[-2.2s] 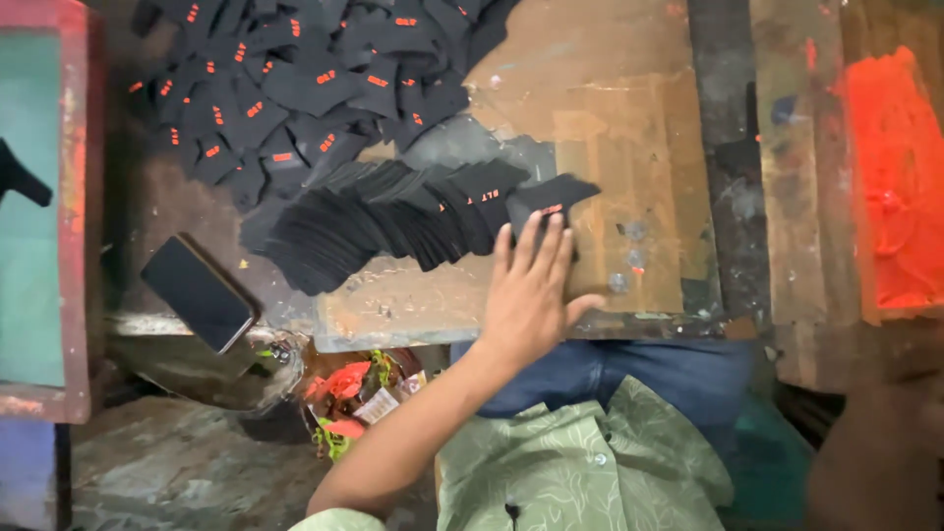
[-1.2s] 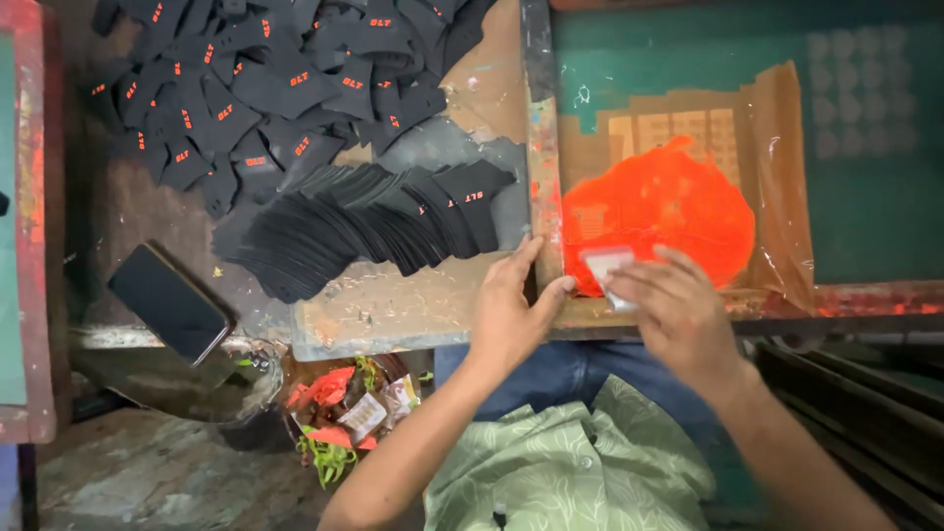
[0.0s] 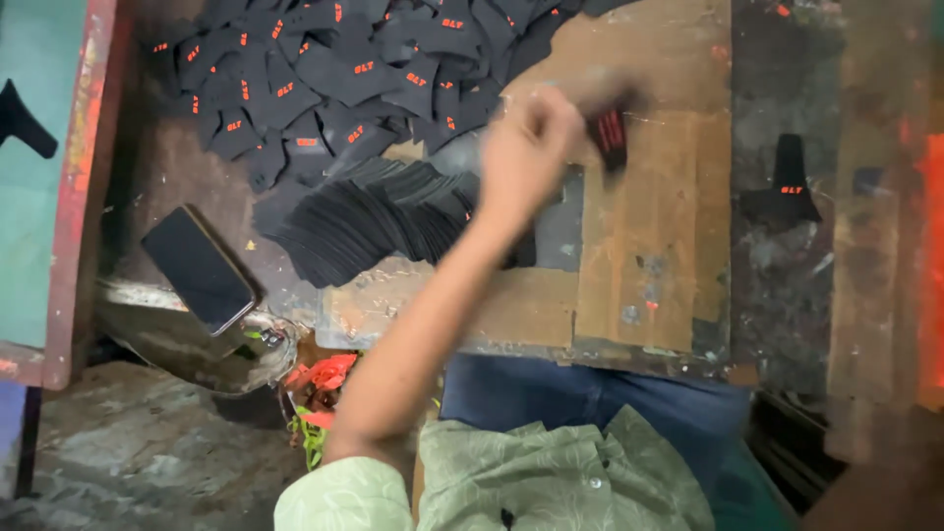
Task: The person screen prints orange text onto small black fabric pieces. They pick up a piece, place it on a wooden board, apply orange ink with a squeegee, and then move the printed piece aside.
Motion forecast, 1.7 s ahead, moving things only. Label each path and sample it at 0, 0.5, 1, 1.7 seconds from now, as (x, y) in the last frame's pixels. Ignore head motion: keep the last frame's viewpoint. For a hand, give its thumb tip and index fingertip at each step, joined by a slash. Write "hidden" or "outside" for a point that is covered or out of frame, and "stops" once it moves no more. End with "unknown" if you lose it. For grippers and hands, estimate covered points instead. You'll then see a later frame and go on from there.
black fabric piece with orange text: hidden (553, 222) (657, 217) hidden
left hand: (568, 121)/(561, 120) (602, 314)/(560, 246) (675, 354)/(664, 271) (608, 291)/(569, 241)

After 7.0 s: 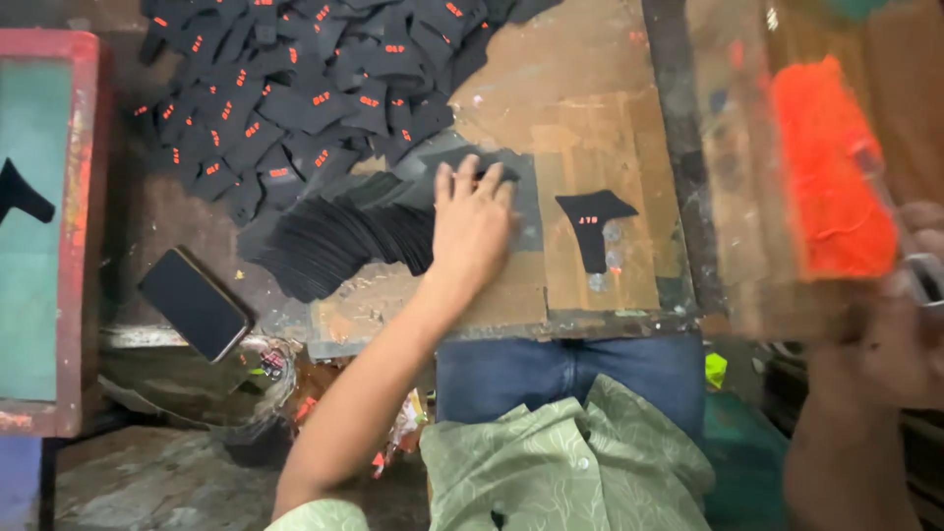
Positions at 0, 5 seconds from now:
left hand: (520, 215)/(508, 178) (577, 262)/(524, 208)

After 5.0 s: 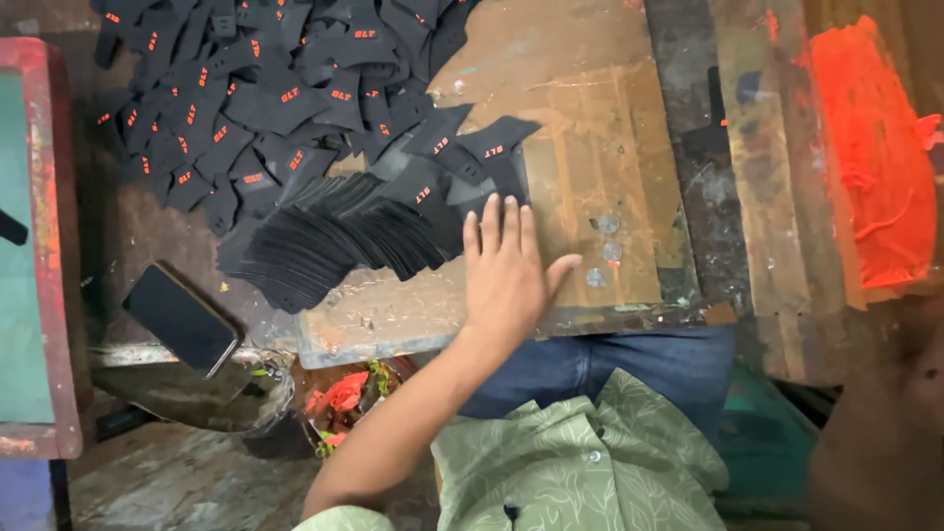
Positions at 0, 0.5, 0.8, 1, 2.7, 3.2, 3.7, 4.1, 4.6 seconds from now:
wooden screen printing frame with orange ink: hidden hidden hidden (847, 158) (763, 149) (752, 140) (742, 132) (736, 126) (707, 126)
small white squeegee: hidden hidden hidden hidden hidden hidden hidden (635, 247) (583, 243)
black fabric piece with orange text: (497, 146) (559, 144) (594, 197) (595, 200) (566, 204) hidden hidden hidden hidden
black fabric piece with orange text: hidden (483, 218) (483, 218) (483, 218) (483, 218) (506, 202) (585, 194) hidden hidden
left hand: (579, 259)/(522, 203) (600, 233)/(551, 170) (634, 316)/(600, 237) (633, 323)/(605, 243) (536, 188)/(521, 178) (537, 291)/(505, 236) (616, 311)/(591, 240) (564, 268)/(545, 216) (549, 268)/(513, 226)

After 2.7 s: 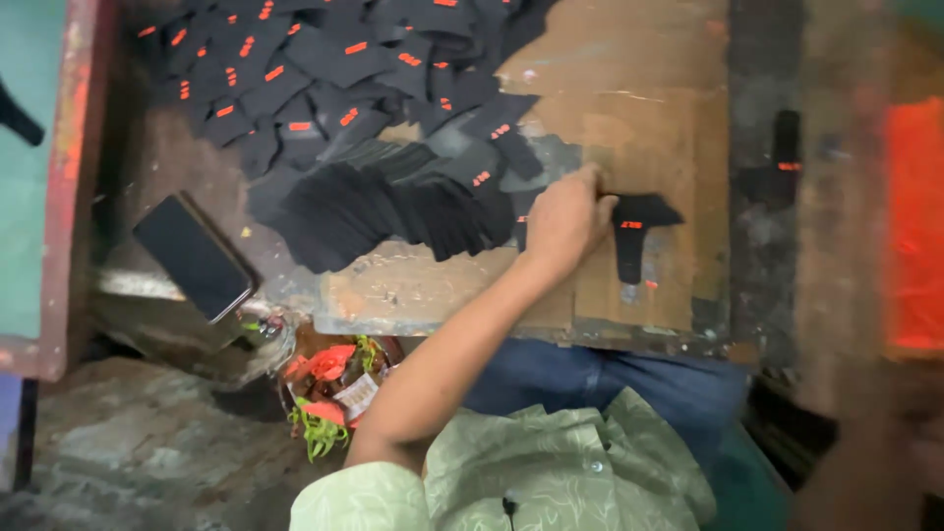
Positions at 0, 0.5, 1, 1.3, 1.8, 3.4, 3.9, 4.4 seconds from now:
wooden screen printing frame with orange ink: (892, 199) (879, 188) (867, 178) (859, 172) (813, 166) hidden hidden hidden
small white squeegee: hidden hidden hidden (718, 275) (653, 261) hidden hidden hidden
black fabric piece with orange text: (522, 212) (558, 206) (639, 212) hidden hidden (579, 67) hidden hidden
black fabric piece with orange text: (501, 125) (501, 125) (501, 125) (501, 125) (501, 125) hidden (584, 165) (664, 207)
left hand: (608, 197)/(593, 185) (597, 301)/(574, 240) (675, 335)/(659, 260) (645, 282)/(627, 227) (612, 280)/(581, 231) (556, 62)/(545, 51) (639, 267)/(594, 198) (677, 332)/(672, 253)

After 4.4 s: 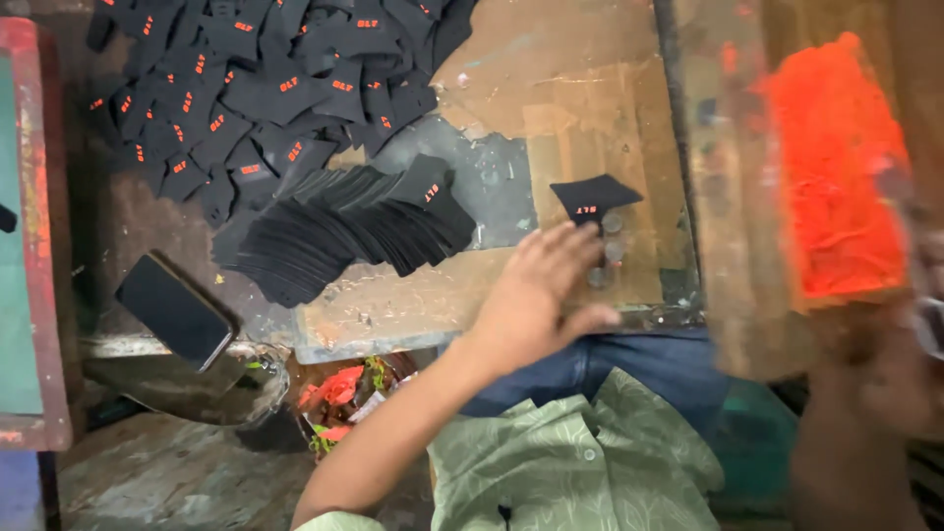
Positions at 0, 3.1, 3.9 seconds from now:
wooden screen printing frame with orange ink: hidden (867, 170) (730, 146)
black fabric piece with orange text: (429, 189) (598, 209) hidden
left hand: (614, 325)/(600, 248) (629, 358)/(614, 269) (555, 269)/(522, 235)

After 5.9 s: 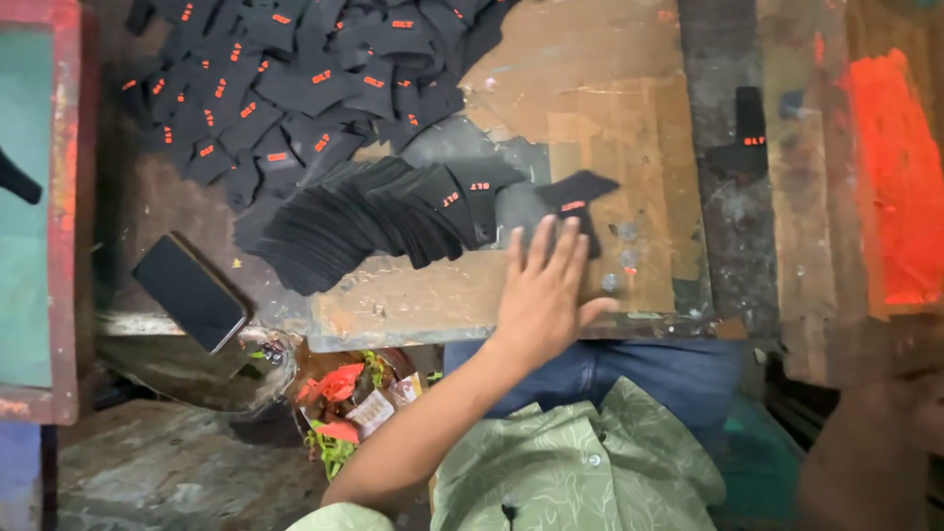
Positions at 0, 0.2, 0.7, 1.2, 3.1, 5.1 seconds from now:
wooden screen printing frame with orange ink: hidden hidden (777, 161) (746, 153) (840, 168) hidden
small white squeegee: hidden hidden (654, 280) (609, 261) (880, 265) hidden
black fabric piece with orange text: (574, 198) (614, 204) hidden hidden hidden hidden
black fabric piece with orange text: (479, 183) (479, 183) (479, 183) (479, 183) (635, 199) hidden
left hand: (610, 306)/(571, 238) (643, 335)/(619, 252) (594, 288)/(571, 233) (574, 283)/(547, 239) (640, 315)/(625, 239) (437, 185)/(360, 138)

